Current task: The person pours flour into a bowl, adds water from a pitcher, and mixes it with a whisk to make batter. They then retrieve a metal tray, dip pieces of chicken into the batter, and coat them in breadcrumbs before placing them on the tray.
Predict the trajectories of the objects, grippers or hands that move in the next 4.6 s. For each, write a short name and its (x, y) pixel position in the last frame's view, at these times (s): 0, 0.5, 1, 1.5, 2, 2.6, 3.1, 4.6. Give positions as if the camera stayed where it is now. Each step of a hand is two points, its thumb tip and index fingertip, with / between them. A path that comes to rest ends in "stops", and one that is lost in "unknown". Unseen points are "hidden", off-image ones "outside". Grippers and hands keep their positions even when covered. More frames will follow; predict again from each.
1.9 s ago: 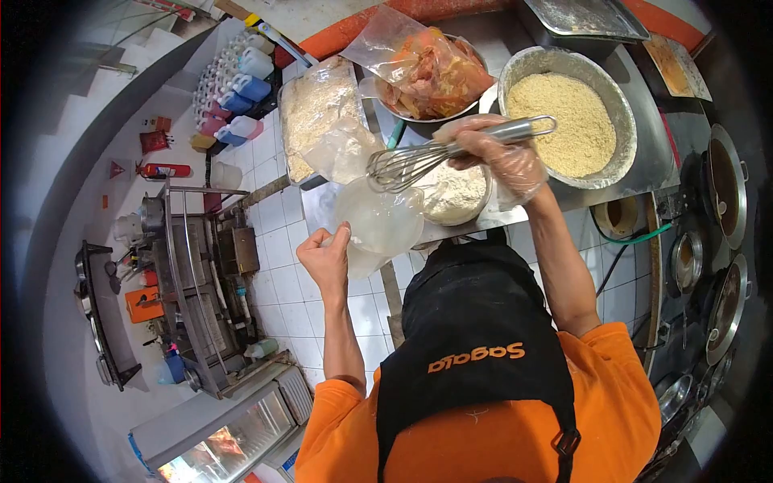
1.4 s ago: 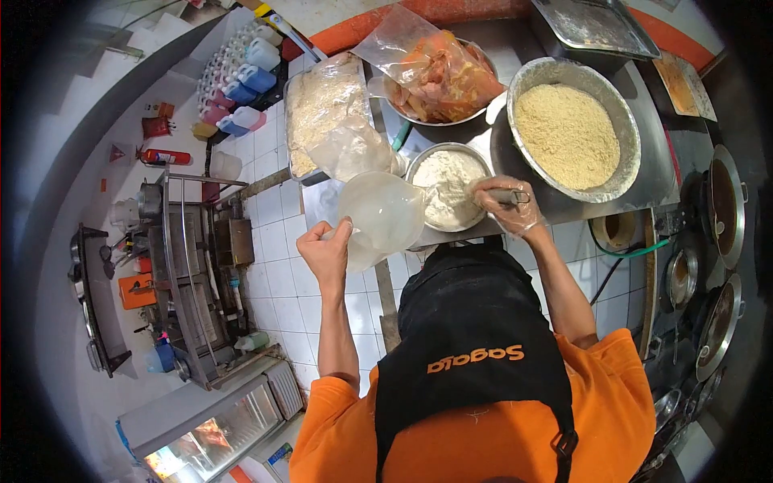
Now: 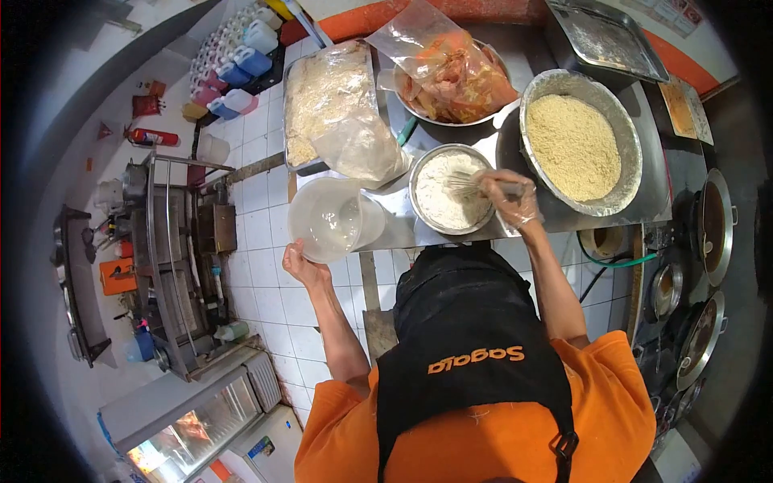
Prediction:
left hand: (297, 240)/(301, 249) (411, 220)/(403, 203) (430, 218)/(412, 191) (435, 221)/(413, 199) (421, 209)/(411, 183) (431, 220)/(408, 193) (426, 222)/(406, 195) (424, 227)/(401, 203)

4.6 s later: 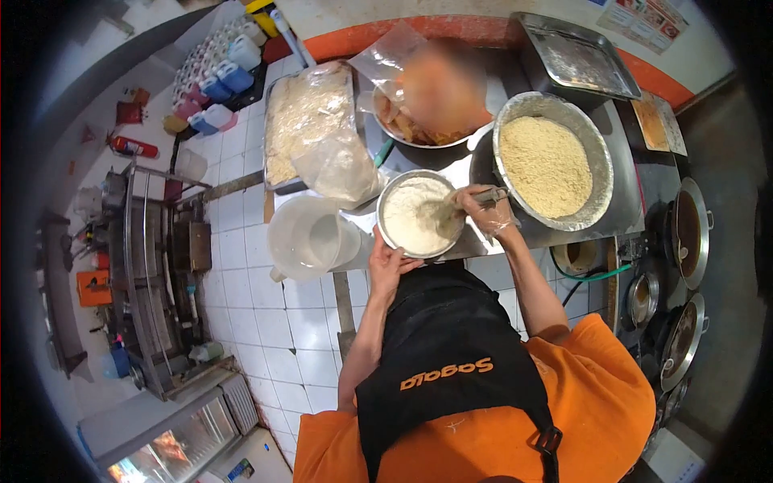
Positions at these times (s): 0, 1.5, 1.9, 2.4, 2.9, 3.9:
metal wire whisk: (464, 203) (468, 201) (451, 221) (453, 228) (463, 220) (465, 217)
left hand: (401, 246)/(378, 223) (393, 238)/(382, 227) (409, 243)/(383, 214) (412, 245)/(386, 216) (411, 245)/(386, 216) (271, 295)/(271, 286)
right hand: (451, 203)/(448, 204) (500, 197)/(496, 190) (460, 222)/(463, 225) (456, 229)/(455, 220) (456, 224)/(456, 222) (480, 239)/(472, 216)

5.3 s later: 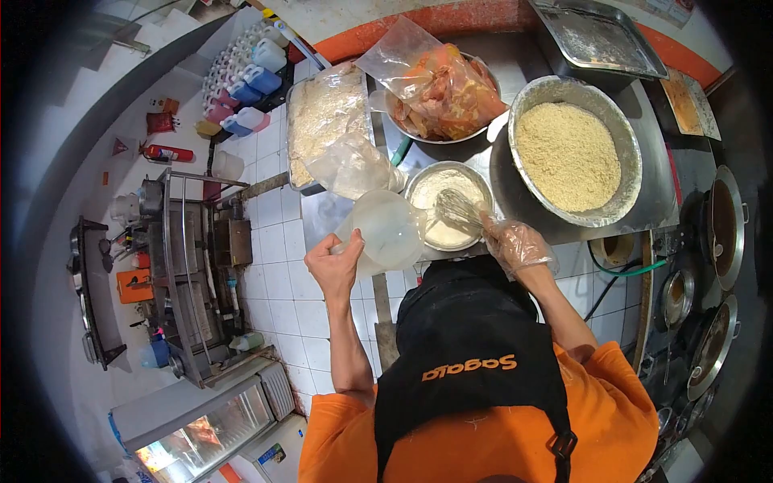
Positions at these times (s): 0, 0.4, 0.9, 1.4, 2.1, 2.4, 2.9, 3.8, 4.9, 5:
clear plastic pitcher: (380, 232) (381, 231) (351, 229) (340, 233) stops
metal wire whisk: (476, 221) (473, 222) (459, 219) (463, 227) (466, 222) (469, 216) (470, 209) (436, 173) (467, 215) (467, 202)
left hand: (355, 232)/(341, 257) (352, 232)/(338, 258) (312, 241)/(314, 258) (407, 252)/(407, 239) (435, 245)/(407, 219) (435, 245)/(407, 219) (431, 243)/(409, 217) (411, 219)/(409, 202) (419, 226)/(409, 203) (420, 225)/(409, 202)
right hand: (492, 234)/(481, 212) (489, 236)/(479, 212) (476, 219)/(477, 214) (472, 221)/(485, 228) (471, 227)/(481, 230) (471, 222)/(473, 216) (474, 224)/(481, 224) (441, 158)/(450, 150) (471, 216)/(479, 217) (471, 213)/(479, 215)

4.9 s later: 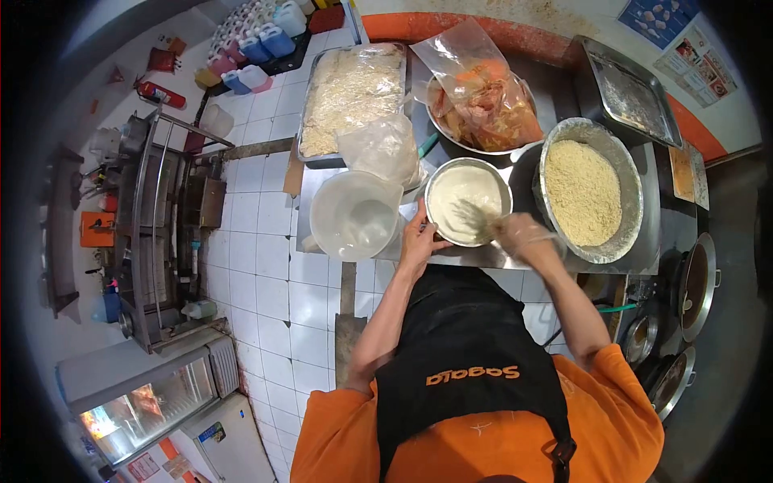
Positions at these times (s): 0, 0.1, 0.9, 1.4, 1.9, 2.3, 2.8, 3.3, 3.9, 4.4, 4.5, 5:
metal wire whisk: (484, 222) (488, 210) (491, 208) (482, 208) (476, 215) (483, 210) (482, 210) (507, 212) (499, 206) (488, 220) (504, 210) (500, 205)
left hand: (435, 222)/(427, 197) (437, 222)/(428, 196) (445, 229)/(428, 199) (445, 231)/(427, 200) (445, 227)/(425, 196) (444, 227)/(425, 197) (444, 224)/(426, 194) (444, 228)/(425, 197) (437, 223)/(422, 193) (443, 226)/(425, 197) (446, 229)/(426, 199) (449, 235)/(429, 202)
right hand: (490, 224)/(494, 227) (491, 221)/(495, 225) (491, 217)/(496, 218) (489, 221)/(492, 220) (484, 217)/(491, 220) (487, 218)/(496, 221) (486, 220)/(492, 221) (526, 219)/(526, 208) (497, 206)/(499, 199) (495, 219)/(493, 211) stops

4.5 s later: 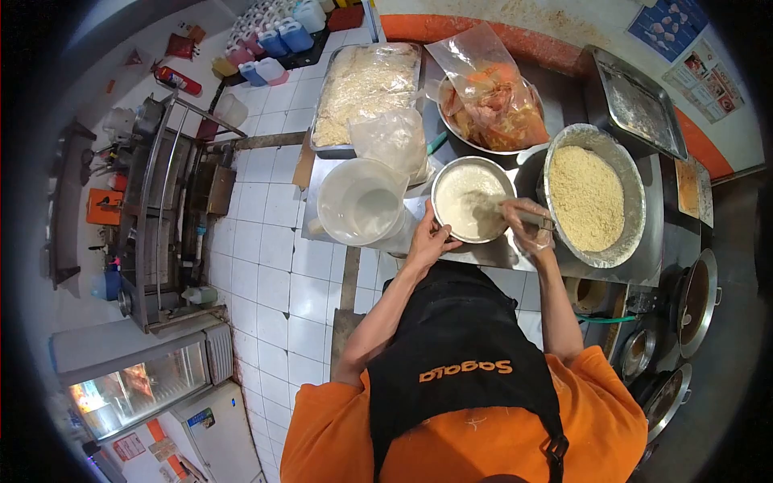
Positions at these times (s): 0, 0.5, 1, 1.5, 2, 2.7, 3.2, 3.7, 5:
metal wire whisk: (507, 211) (504, 206) (497, 221) (499, 220) (506, 221) (495, 227) (502, 205) (475, 201) (499, 202)
right hand: (501, 219)/(500, 210) (502, 224)/(501, 212) (498, 223)/(497, 217) (502, 221)/(502, 214) (506, 232)/(506, 230) (500, 227)/(503, 222) (492, 215)/(492, 209) (470, 204)/(470, 194) (492, 207)/(493, 204)

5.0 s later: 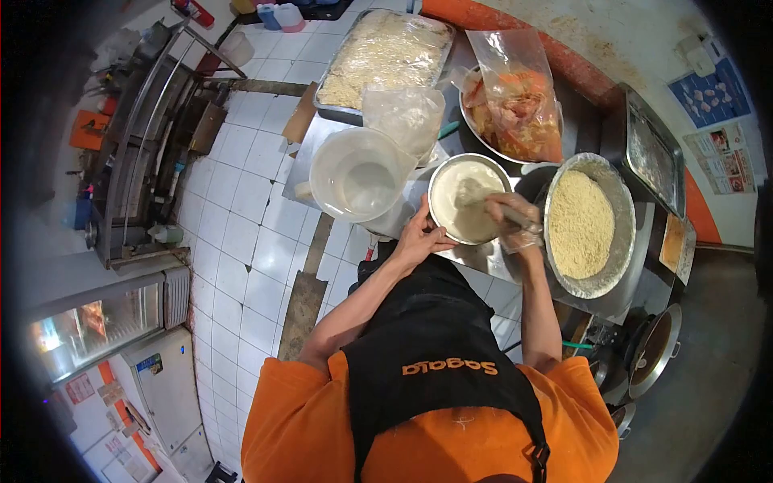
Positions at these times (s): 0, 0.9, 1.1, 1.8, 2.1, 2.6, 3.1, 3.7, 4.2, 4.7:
clear plastic pitcher: (359, 176) (359, 176) (359, 176) (359, 176) (359, 176) (359, 176) (359, 176) (359, 176) (359, 176) (376, 182)
metal wire whisk: (499, 209) (511, 217) (514, 223) (506, 234) (505, 215) (499, 215) (488, 223) (506, 256) (514, 251) (521, 241)
left hand: (444, 229)/(427, 194) (439, 223)/(426, 184) (436, 220)/(426, 181) (438, 218)/(427, 180) (435, 219)/(427, 179) (434, 218)/(426, 178) (435, 215)/(430, 176) (388, 247)/(390, 223) (315, 217)/(292, 174) (340, 220)/(330, 186)
right hand: (491, 212)/(492, 208) (499, 221)/(499, 217) (499, 223)/(503, 215) (497, 232)/(499, 224) (494, 227)/(497, 221) (487, 228)/(491, 217) (491, 227)/(496, 220) (507, 255)/(509, 250) (514, 253)/(516, 247) (526, 237)/(544, 215)

